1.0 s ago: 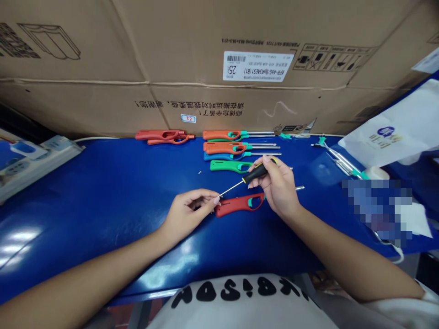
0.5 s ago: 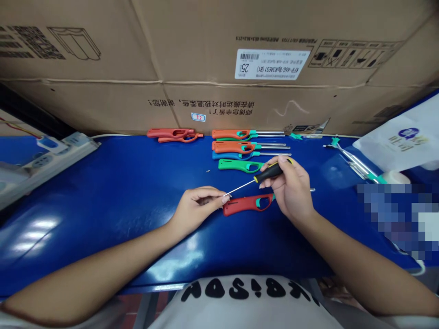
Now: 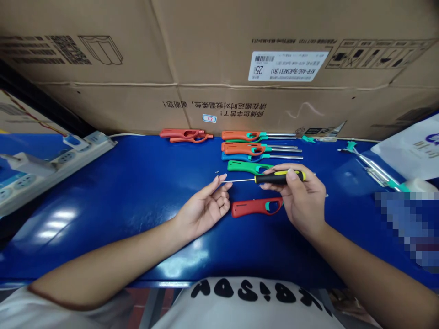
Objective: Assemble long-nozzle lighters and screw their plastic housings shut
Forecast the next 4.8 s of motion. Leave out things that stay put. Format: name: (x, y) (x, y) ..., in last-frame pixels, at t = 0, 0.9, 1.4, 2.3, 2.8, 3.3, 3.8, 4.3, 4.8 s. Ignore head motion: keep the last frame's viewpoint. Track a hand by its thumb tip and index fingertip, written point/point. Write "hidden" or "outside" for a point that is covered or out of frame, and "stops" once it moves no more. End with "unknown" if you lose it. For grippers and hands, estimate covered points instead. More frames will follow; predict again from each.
black and yellow screwdriver: (263, 179) (262, 180) (263, 183) (263, 183) (273, 180) (281, 186) (282, 188) (280, 191) (261, 190)
red long-nozzle lighter: (270, 206) (270, 206) (270, 206) (270, 206) (270, 206) (270, 206) (270, 206) (270, 206) (261, 207)
left hand: (218, 180)/(223, 177) (220, 178)/(223, 176) (220, 179)/(225, 177) (218, 177)/(224, 175) (217, 173)/(229, 175) (232, 204)/(241, 196) (236, 205)/(239, 200) (236, 204)/(238, 202) (237, 209)/(239, 209)
right hand: (287, 170)/(278, 170) (285, 175)/(277, 171) (281, 182)/(275, 175) (282, 184)/(276, 176) (298, 174)/(288, 171) (300, 171)/(293, 174) (302, 173)/(294, 177) (296, 177)/(290, 178) (259, 204)/(263, 164)

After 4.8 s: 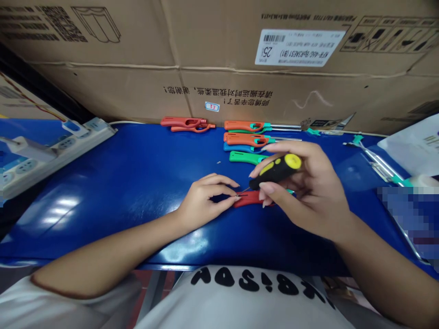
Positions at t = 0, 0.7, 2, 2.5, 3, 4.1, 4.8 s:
black and yellow screwdriver: (265, 177) (261, 179) (253, 186) (253, 181) (258, 178) (256, 186) (255, 183)
left hand: (238, 198)/(240, 198) (243, 214)/(249, 189) (237, 208)/(245, 197) (239, 209)/(246, 193) (240, 209)/(246, 192) (243, 211)/(247, 194) (243, 212)/(247, 194)
right hand: (262, 192)/(269, 150) (255, 193)/(269, 153) (247, 200)/(251, 168) (254, 190)/(255, 156) (253, 185)/(261, 150) (252, 191)/(247, 164) (257, 184)/(248, 163)

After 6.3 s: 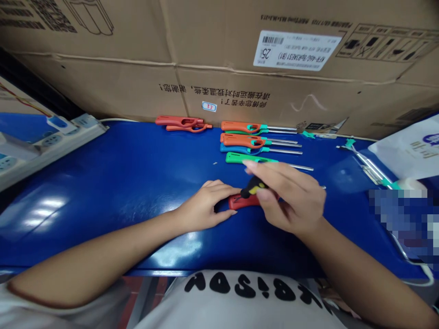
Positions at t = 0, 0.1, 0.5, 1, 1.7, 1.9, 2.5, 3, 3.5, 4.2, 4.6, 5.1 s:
black and yellow screwdriver: (251, 187) (247, 183) (248, 183) (253, 190) (254, 190) (249, 184) (248, 198) (250, 182) (251, 183) (246, 195) (246, 193) (251, 196)
red long-nozzle lighter: (254, 200) (252, 200) (250, 200) (243, 203) (242, 202) (247, 201) (237, 204) (253, 200) (253, 199) (236, 205) (254, 202) (263, 200)
left hand: (236, 213)/(243, 197) (236, 212)/(243, 197) (237, 213)/(242, 198) (238, 213)/(242, 199) (238, 212)/(243, 199) (238, 213)/(242, 200) (236, 211)/(244, 197) (238, 213)/(243, 198) (237, 212)/(242, 197) (238, 208)/(239, 203) (239, 209)/(239, 205) (241, 208)/(243, 202)
right hand: (254, 189)/(242, 166) (260, 185)/(239, 164) (255, 189)/(237, 163) (249, 195)/(239, 175) (248, 194)/(240, 174) (253, 195)/(237, 167) (251, 203)/(238, 182) (260, 189)/(240, 164) (253, 187)/(239, 166) (245, 202)/(235, 189) (241, 201)/(234, 181) (238, 210)/(236, 187)

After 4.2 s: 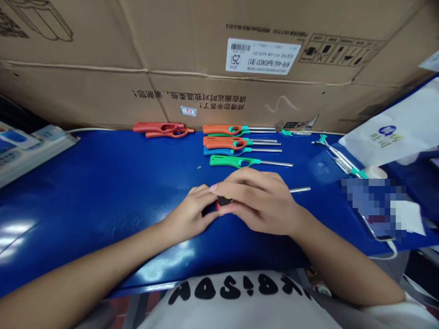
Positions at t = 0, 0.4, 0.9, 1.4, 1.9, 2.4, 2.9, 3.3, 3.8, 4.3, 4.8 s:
black and yellow screwdriver: (224, 198) (224, 196) (229, 198) (227, 194) (281, 143) (282, 141) (269, 147) stops
red long-nozzle lighter: (221, 207) (238, 202) (246, 200) (241, 200) (252, 209) (248, 148) (239, 133) stops
red housing half: (158, 127) (158, 127) (158, 127) (158, 127) (158, 127) (158, 127) (158, 127) (158, 127) (158, 127) (165, 128) (187, 153)
left hand: (223, 210)/(225, 205) (225, 211)/(224, 207) (226, 210)/(228, 203) (226, 212)/(228, 206) (222, 221)/(229, 201) (221, 158)/(225, 152) (221, 138)/(223, 135) (218, 135)/(224, 131) (200, 125)/(207, 121) (167, 133)/(168, 133) (189, 158)/(189, 161)
right hand: (223, 205)/(213, 193) (220, 204)/(211, 185) (218, 214)/(214, 191) (216, 207)/(215, 185) (294, 141)/(300, 145) (288, 145)/(282, 140) (275, 149)/(271, 145) (271, 150)/(269, 147) (271, 150)/(269, 148) stops

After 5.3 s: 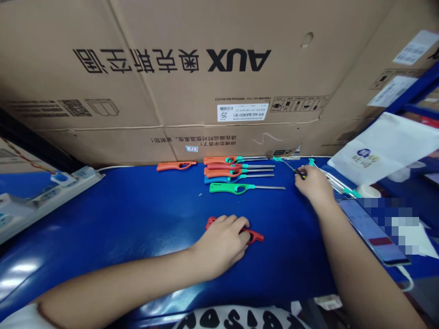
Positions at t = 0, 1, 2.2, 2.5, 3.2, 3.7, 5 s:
black and yellow screwdriver: (297, 171) (285, 179) stops
red housing half: (237, 230) (233, 225) (227, 221) (228, 231) (228, 225) (227, 222) (232, 222)
red housing half: hidden hidden (227, 215) (227, 211) (227, 209) (226, 203) (228, 203)
teal-tipped nozzle with wires: (338, 184) (338, 184) (338, 184) (338, 184) (338, 184) (338, 184) (314, 173)
left hand: (246, 243)/(244, 242) (218, 233)/(225, 217) (215, 224)/(222, 215) (214, 220)/(220, 210) (215, 222)/(220, 220) (215, 223)/(220, 217) (215, 234)/(228, 225)
right hand: (296, 175)/(294, 171) (253, 201)/(249, 192) (239, 224)/(239, 225) (241, 232)/(241, 234) (242, 220)/(239, 216) (244, 211)/(240, 210) (324, 179)/(324, 179)

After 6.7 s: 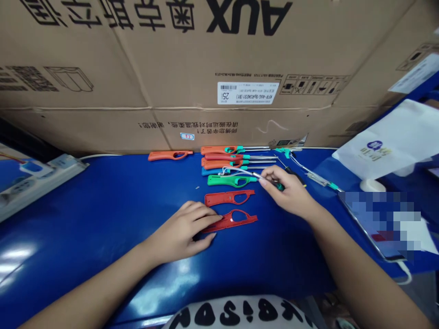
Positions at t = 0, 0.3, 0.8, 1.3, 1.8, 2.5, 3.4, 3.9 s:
red housing half: (228, 220) (220, 218) (216, 218) (218, 219) stops
black-tipped nozzle with wires: (259, 176) (249, 188) (243, 197) (242, 202) (243, 209) (244, 213) (243, 216) (241, 215)
left hand: (213, 233)/(225, 221) (204, 229)/(216, 218) (209, 221)/(201, 206) (205, 216)/(210, 210) (207, 216)/(214, 211) (209, 220)/(217, 215) stops
right hand: (260, 181)/(261, 181) (254, 194)/(254, 193) (248, 201)/(248, 202) (248, 205)/(248, 205) (251, 212)/(251, 212) (252, 212)/(250, 216) (249, 215)/(252, 219) (242, 217)/(240, 214)

